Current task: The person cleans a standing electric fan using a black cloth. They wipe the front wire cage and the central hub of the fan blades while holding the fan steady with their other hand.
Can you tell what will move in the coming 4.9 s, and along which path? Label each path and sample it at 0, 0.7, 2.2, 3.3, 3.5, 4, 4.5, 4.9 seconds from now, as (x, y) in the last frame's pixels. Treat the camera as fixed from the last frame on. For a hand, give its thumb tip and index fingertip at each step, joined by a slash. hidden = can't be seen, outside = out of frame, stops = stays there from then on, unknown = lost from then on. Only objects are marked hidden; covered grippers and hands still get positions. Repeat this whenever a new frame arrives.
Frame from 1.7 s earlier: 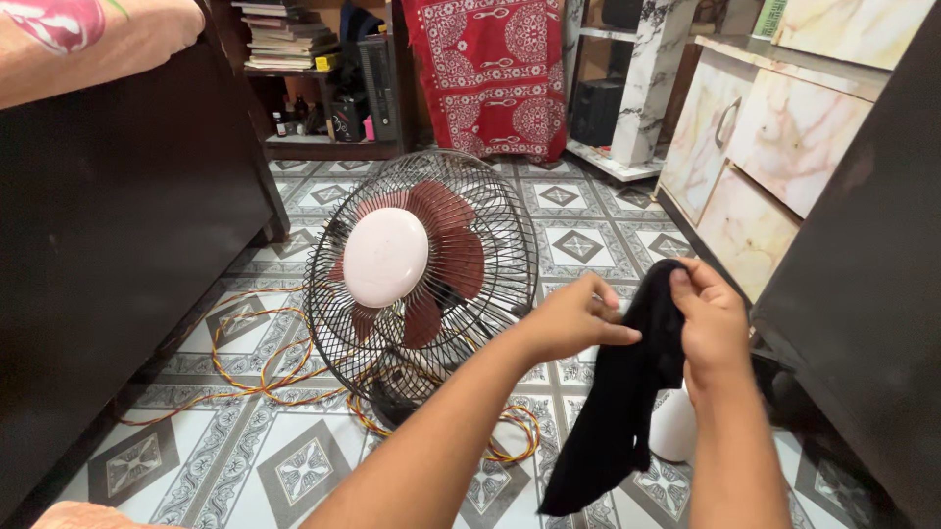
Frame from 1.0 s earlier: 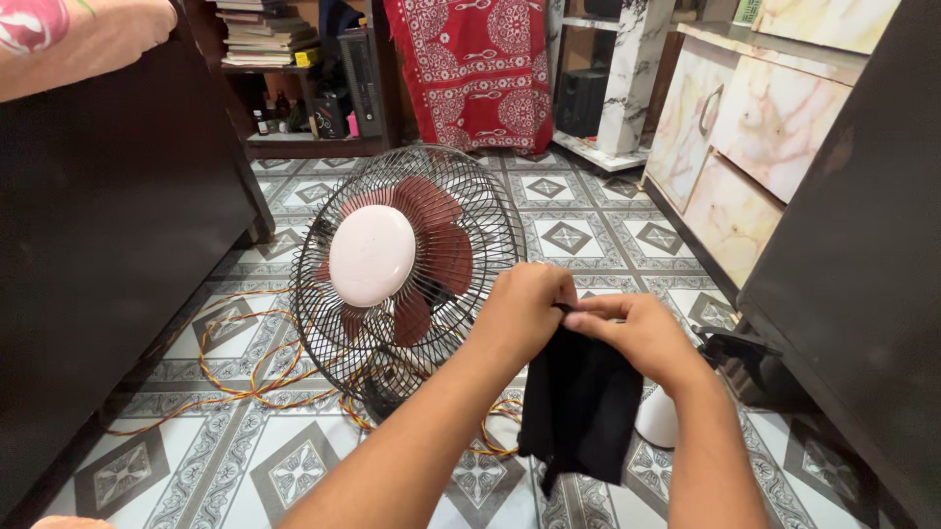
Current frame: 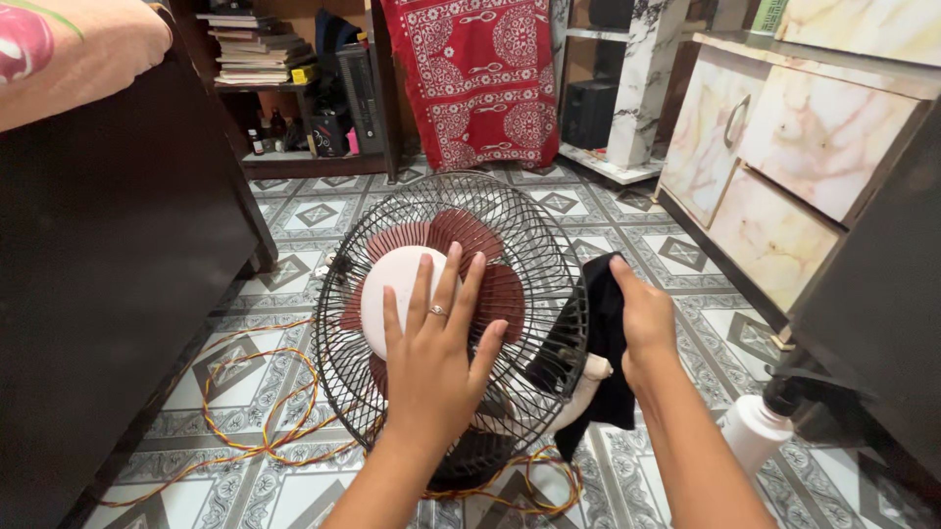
black cloth: (591, 353) (595, 355) (580, 345) (586, 346) (580, 372) (580, 349) (591, 340) (579, 343)
right hand: (616, 265)/(598, 279) (613, 280)/(590, 274) (580, 303)/(573, 284) (587, 315)/(578, 298) (586, 330)/(574, 319) (591, 296)/(581, 282) (604, 277)/(593, 269) (584, 292)/(572, 280)

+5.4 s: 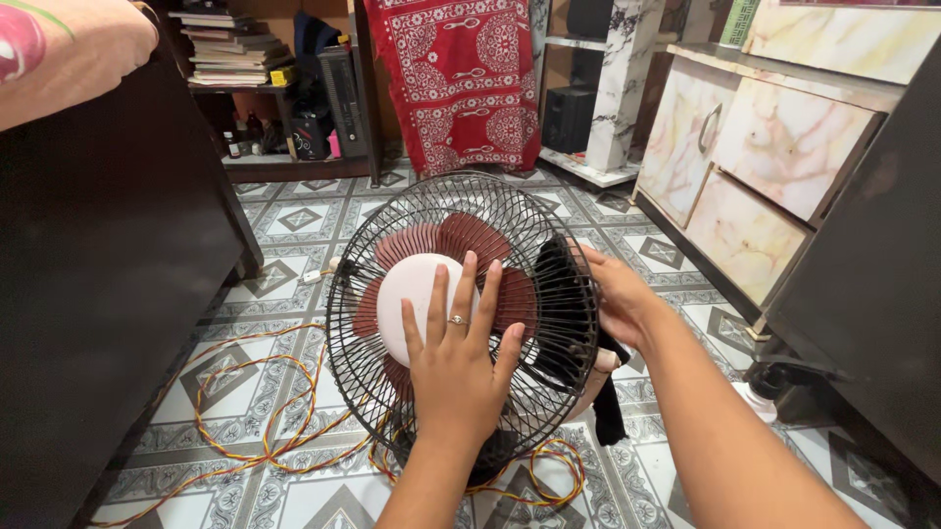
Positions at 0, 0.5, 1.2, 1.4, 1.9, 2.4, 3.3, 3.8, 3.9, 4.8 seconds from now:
electric fan with red blades and black wire cage: (462, 320) (462, 321) (466, 321) (465, 325) (470, 340) (474, 339) (472, 345) (465, 345) (463, 347) (454, 345)
black cloth: (573, 320) (588, 330) (586, 324) (582, 332) (583, 358) (593, 332) (606, 408) (602, 412) (603, 418) (607, 319)
left hand: (519, 327)/(495, 265) (519, 327)/(496, 266) (521, 325)/(498, 266) (523, 325)/(499, 266) (515, 346)/(498, 279) (506, 349)/(490, 279) (506, 354)/(491, 283) (505, 351)/(487, 281) stops
right hand: (570, 255)/(550, 249) (591, 279)/(576, 269) (625, 247)/(581, 268) (602, 255)/(570, 271) (617, 290)/(583, 291) (609, 285)/(603, 258) (619, 364)/(607, 342) (599, 353)/(597, 322) (614, 350)/(617, 328) (617, 213)/(592, 218)

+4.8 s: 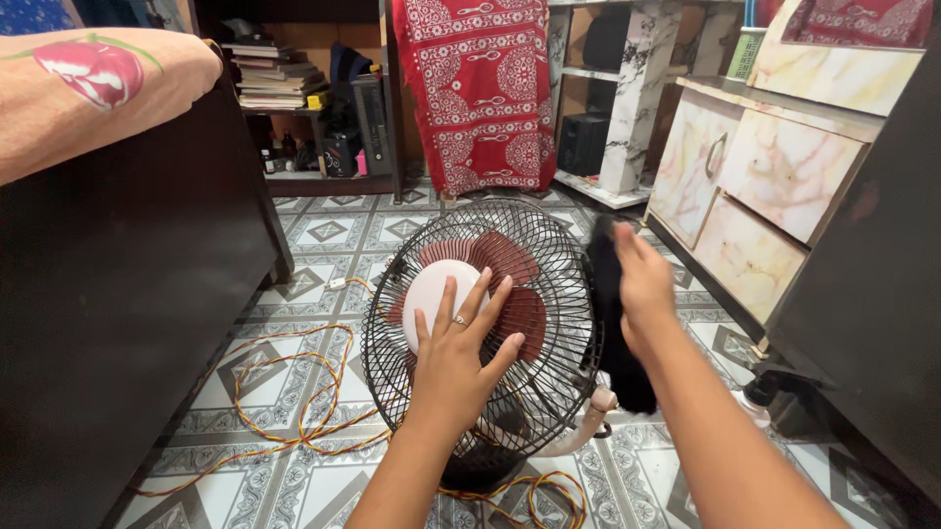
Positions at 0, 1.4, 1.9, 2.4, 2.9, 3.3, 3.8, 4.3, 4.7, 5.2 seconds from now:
electric fan with red blades and black wire cage: (482, 335) (487, 331) (492, 333) (478, 340) (468, 333) (468, 335) (472, 338) (471, 337) (471, 338) (461, 327)
black cloth: (615, 320) (581, 353) (590, 367) (557, 420) (581, 366) (557, 400) (551, 401) (551, 385) (534, 389) (529, 380)
left hand: (522, 341)/(507, 281) (525, 339)/(509, 281) (540, 387)/(492, 301) (455, 402)/(450, 310) (548, 405)/(449, 282) (533, 393)/(449, 284) (537, 388)/(454, 283) (532, 385)/(453, 279) (497, 392)/(436, 280) (492, 389)/(427, 275)
right hand: (623, 227)/(602, 232) (602, 333)/(603, 316) (600, 338)/(605, 322) (544, 393)/(551, 370) (571, 289)/(570, 269) (569, 326)/(568, 303) (568, 334)/(571, 313) (563, 310)/(564, 286) (542, 316)/(544, 291) (539, 306)/(538, 287)

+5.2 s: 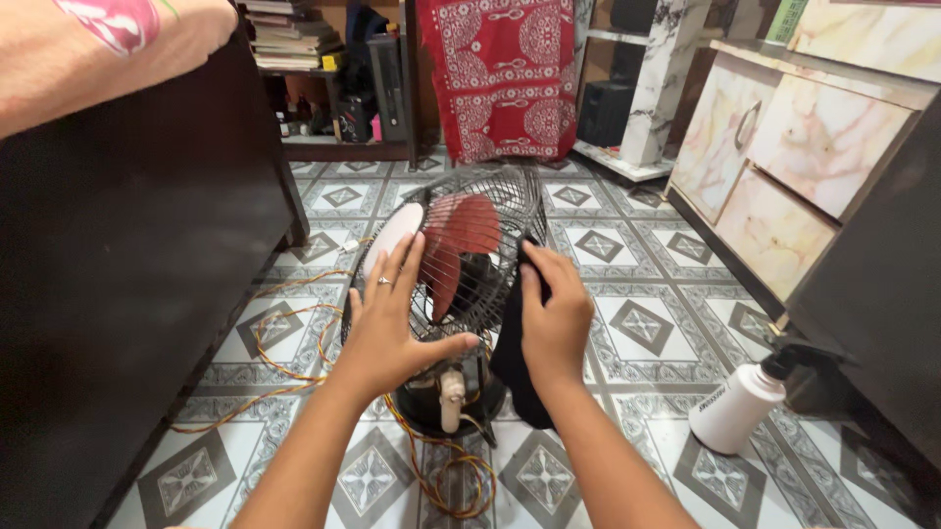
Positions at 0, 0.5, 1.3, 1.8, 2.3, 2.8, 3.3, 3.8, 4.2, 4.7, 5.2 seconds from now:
black cloth: (515, 344) (518, 344) (511, 357) (515, 370) (505, 360) (510, 389) (495, 382) (492, 376) (492, 381) stops
left hand: (476, 351)/(415, 235) (469, 357)/(414, 233) (471, 357)/(426, 234) (472, 356)/(423, 232) (471, 340)/(424, 235) (474, 334)/(426, 235) stops
right hand: (528, 269)/(528, 250) (531, 275)/(533, 256) (544, 284)/(548, 272) (539, 308)/(547, 295) (526, 302)/(535, 289) (530, 316)/(537, 309) (513, 324)/(519, 313) (500, 320)/(509, 308) (499, 320)/(508, 313) (508, 331)/(515, 327) (499, 318)/(506, 308)

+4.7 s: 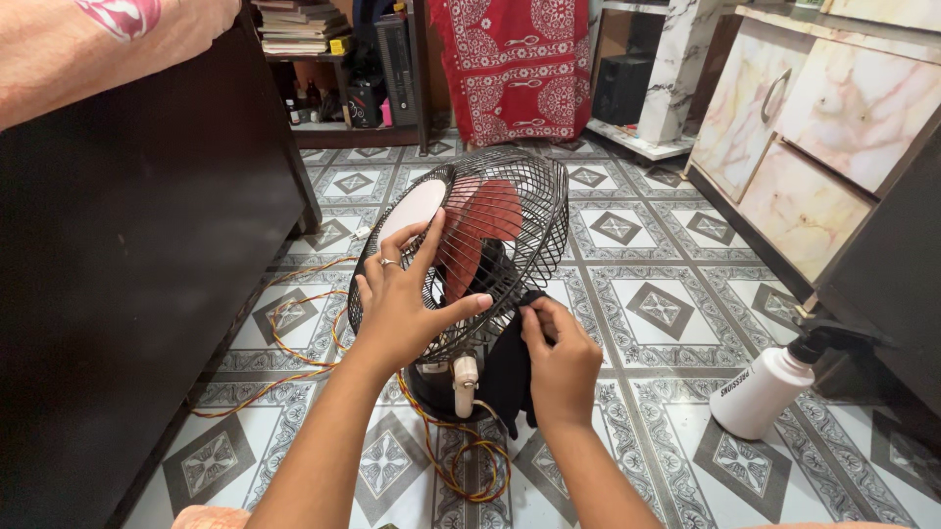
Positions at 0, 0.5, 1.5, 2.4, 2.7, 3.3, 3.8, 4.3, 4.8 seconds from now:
black cloth: (510, 364) (511, 370) (526, 397) (508, 377) (513, 380) (503, 385) (516, 391) (509, 389) (509, 367)
right hand: (526, 312)/(533, 308) (518, 298)/(524, 288) (556, 328)/(556, 318) (512, 315)/(520, 301) (529, 326)/(535, 315) (503, 321)/(511, 310) (528, 332)/(533, 323) (523, 325)/(529, 315) (531, 314)/(536, 304)

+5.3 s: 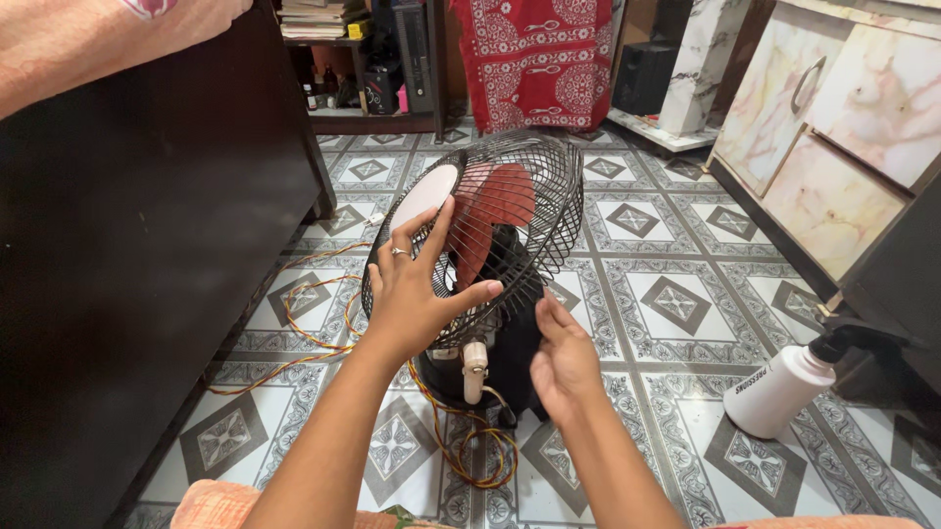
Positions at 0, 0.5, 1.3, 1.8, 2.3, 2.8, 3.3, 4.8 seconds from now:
black cloth: (518, 341) (555, 377) (587, 367) (638, 358) (609, 400) (615, 381) (612, 400) (505, 377)
left hand: (502, 299)/(449, 204) (499, 299)/(448, 204) (507, 290)/(442, 203) (662, 344)/(628, 320) (633, 334)/(629, 312) (613, 309)/(606, 293) (612, 311)/(607, 305) (464, 274)/(448, 226)
right hand: (541, 307)/(538, 290) (605, 318)/(594, 289) (618, 301)/(614, 275) (662, 290)/(664, 269) (626, 347)/(623, 330) (650, 341)/(661, 327) (650, 348)/(653, 344) (519, 294)/(540, 282)

